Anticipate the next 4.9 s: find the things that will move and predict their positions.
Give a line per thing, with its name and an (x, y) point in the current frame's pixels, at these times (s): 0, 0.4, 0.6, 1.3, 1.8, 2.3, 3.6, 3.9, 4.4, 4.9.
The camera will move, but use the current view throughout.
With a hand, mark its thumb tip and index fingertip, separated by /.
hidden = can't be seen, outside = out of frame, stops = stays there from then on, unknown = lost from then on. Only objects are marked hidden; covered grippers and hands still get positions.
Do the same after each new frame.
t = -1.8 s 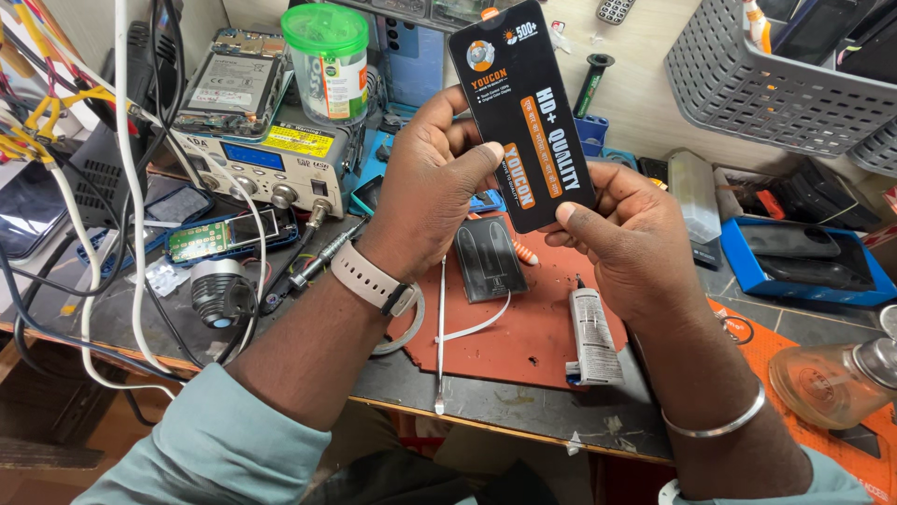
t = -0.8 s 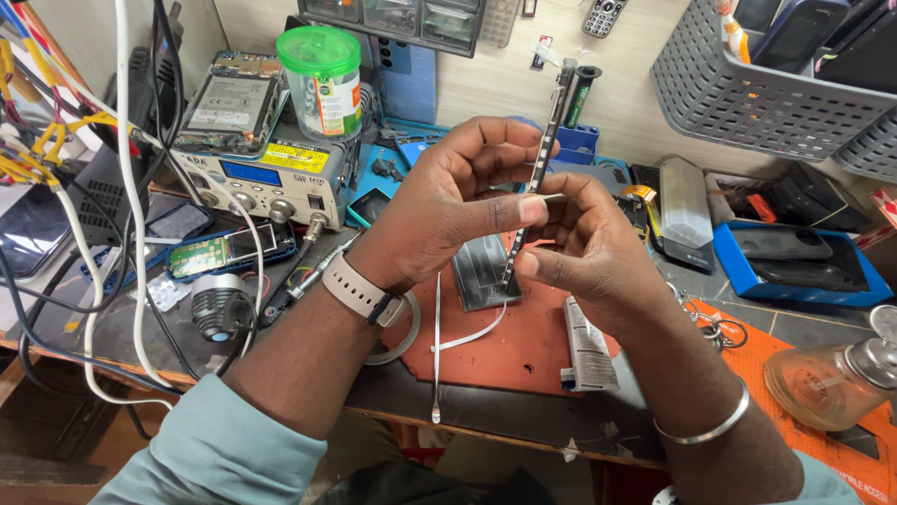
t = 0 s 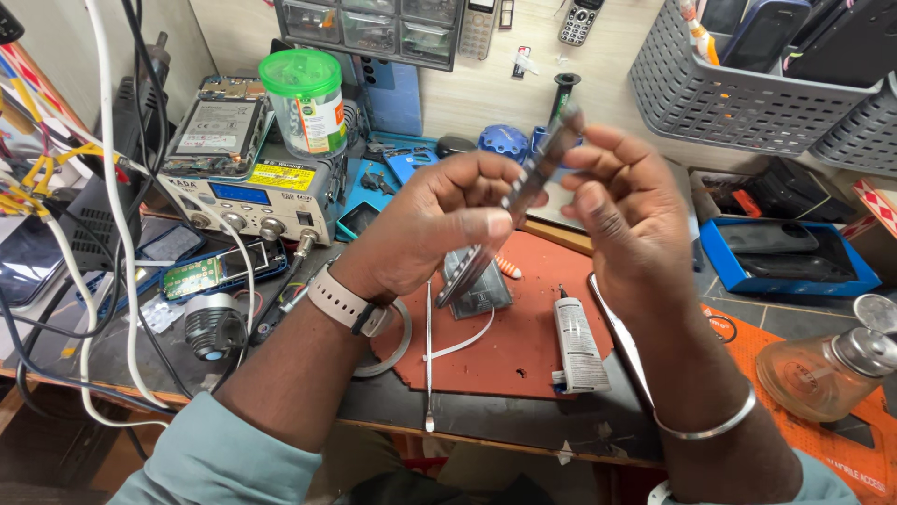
replacement phone display panel: (513, 208) (520, 232) (519, 224) (530, 222) (541, 228) (564, 220) (655, 228) (619, 233) (560, 214) (522, 165)
opened smartphone body frame: (506, 205) (513, 226) (513, 220) (514, 215) (524, 217) (526, 215) (494, 243) (488, 258) (478, 278) (478, 278)
left hand: (502, 224)/(526, 183) (510, 237)/(538, 210) (509, 226)/(538, 207) (515, 220)/(533, 202) (525, 235)/(528, 195) (533, 243)/(531, 181) (510, 280)/(488, 220) (503, 291)/(496, 220) (522, 215)/(523, 216) (497, 181)/(488, 181)
right hand: (588, 195)/(592, 137) (608, 178)/(614, 162) (610, 176)/(621, 162) (616, 171)/(619, 159) (593, 188)/(584, 150) (604, 189)/(600, 144) (761, 135)/(680, 133) (708, 139)/(634, 136) (649, 152)/(562, 156) (564, 219)/(558, 211)

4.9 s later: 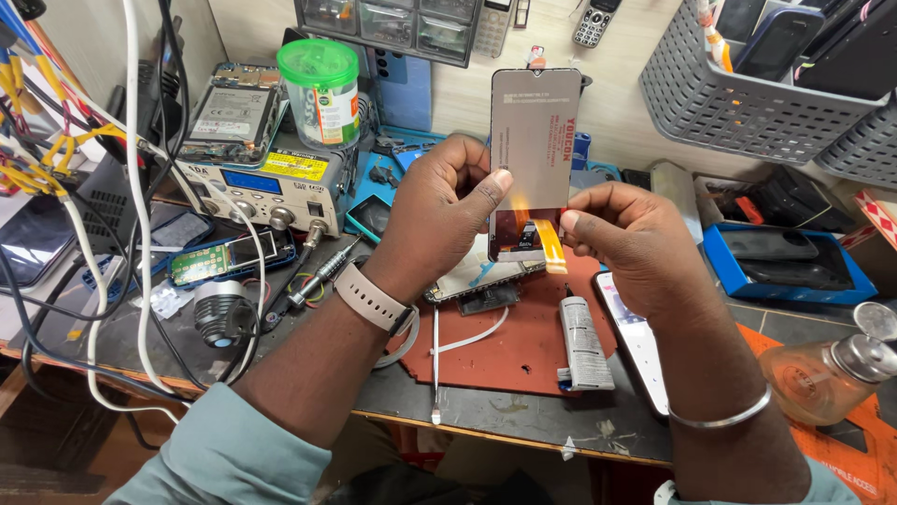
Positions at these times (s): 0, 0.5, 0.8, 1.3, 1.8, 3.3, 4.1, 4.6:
replacement phone display panel: (531, 164) (526, 170) (534, 172) (568, 191) (573, 190) (549, 184) (522, 167) (526, 166)
left hand: (506, 179)/(497, 179) (506, 184)/(497, 183) (509, 186)/(503, 186) (544, 218)/(540, 201) (551, 238)/(538, 195) (533, 229)/(523, 196) (515, 201)/(511, 176) (518, 204)/(515, 177)
right hand: (570, 219)/(564, 211) (558, 224)/(555, 216) (561, 223)/(563, 211) (597, 236)/(592, 226) (610, 229)/(599, 217) (579, 227)/(569, 211) (660, 129)/(648, 130) outside

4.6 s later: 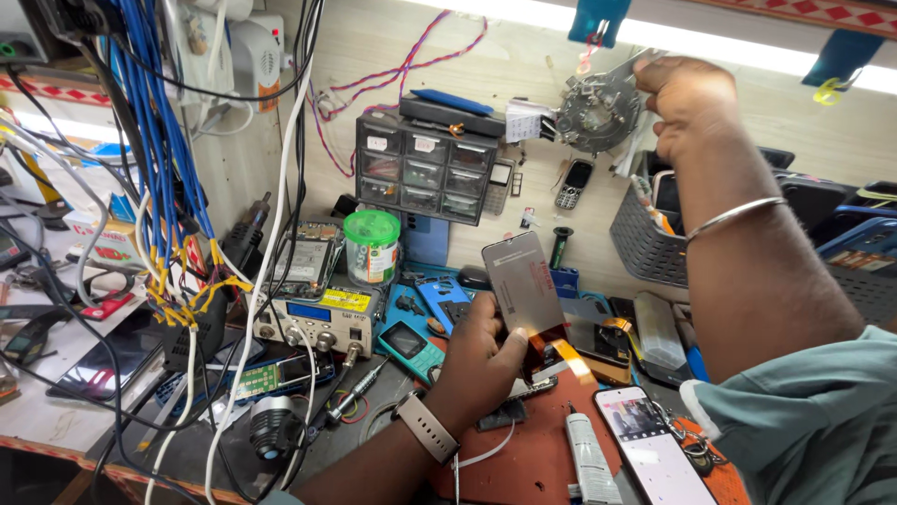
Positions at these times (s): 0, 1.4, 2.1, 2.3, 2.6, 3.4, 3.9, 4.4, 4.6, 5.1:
thin metal blade: hidden (547, 310) (538, 336) (538, 335) (539, 336) (537, 337) (553, 308) (554, 309) (549, 309) (537, 315)
left hand: (521, 329)/(518, 306) (496, 306)/(509, 273) (491, 311)/(510, 276) (491, 311)/(511, 276) (493, 312)/(513, 275) (491, 312)/(509, 275) (502, 293)/(507, 277) (526, 332)/(494, 284) (527, 331)/(498, 290) (529, 336)/(498, 292)
right hand: (617, 44)/(619, 47) (574, 327)/(564, 316) (560, 340)/(551, 332) (559, 341)/(551, 332) (562, 342)/(552, 332) (559, 344)/(551, 334) (572, 332)/(563, 311) (566, 332)/(558, 323) (563, 333)/(556, 321) (557, 342)/(555, 327)

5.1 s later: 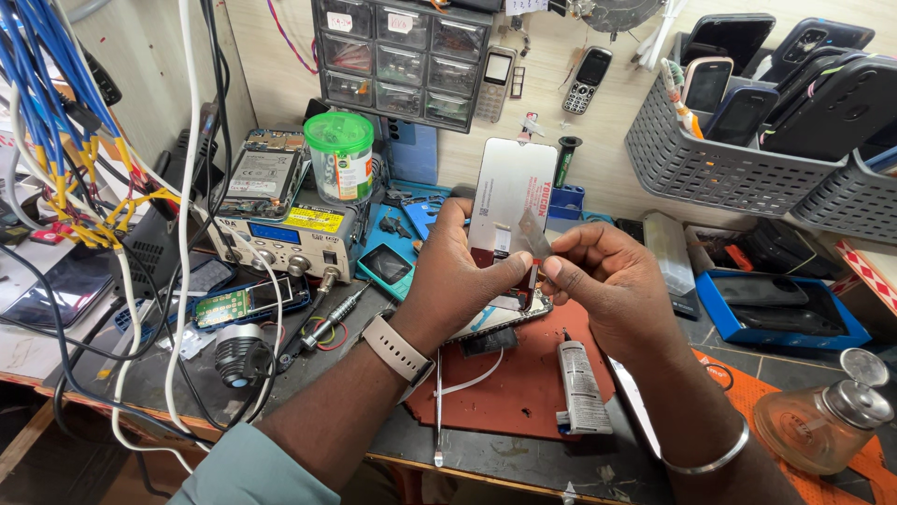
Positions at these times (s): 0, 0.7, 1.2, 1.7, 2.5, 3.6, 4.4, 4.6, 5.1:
replacement phone display panel: (512, 216) (513, 222) (516, 223) (518, 223) (516, 226) (511, 229) stops
thin metal blade: (535, 237) (529, 238) (529, 245) (532, 246) (539, 244) (532, 254) stops
left hand: (524, 259)/(492, 212) (525, 265)/(494, 215) (527, 268)/(494, 218) (535, 269)/(492, 217) (534, 274)/(489, 194) (530, 273)/(505, 216) (541, 276)/(507, 216) (543, 275)/(504, 218) (531, 272)/(505, 215)
right hand: (555, 266)/(554, 250) (549, 277)/(545, 258) (546, 282)/(546, 265) (547, 273)/(551, 261) (551, 268)/(551, 247) stops

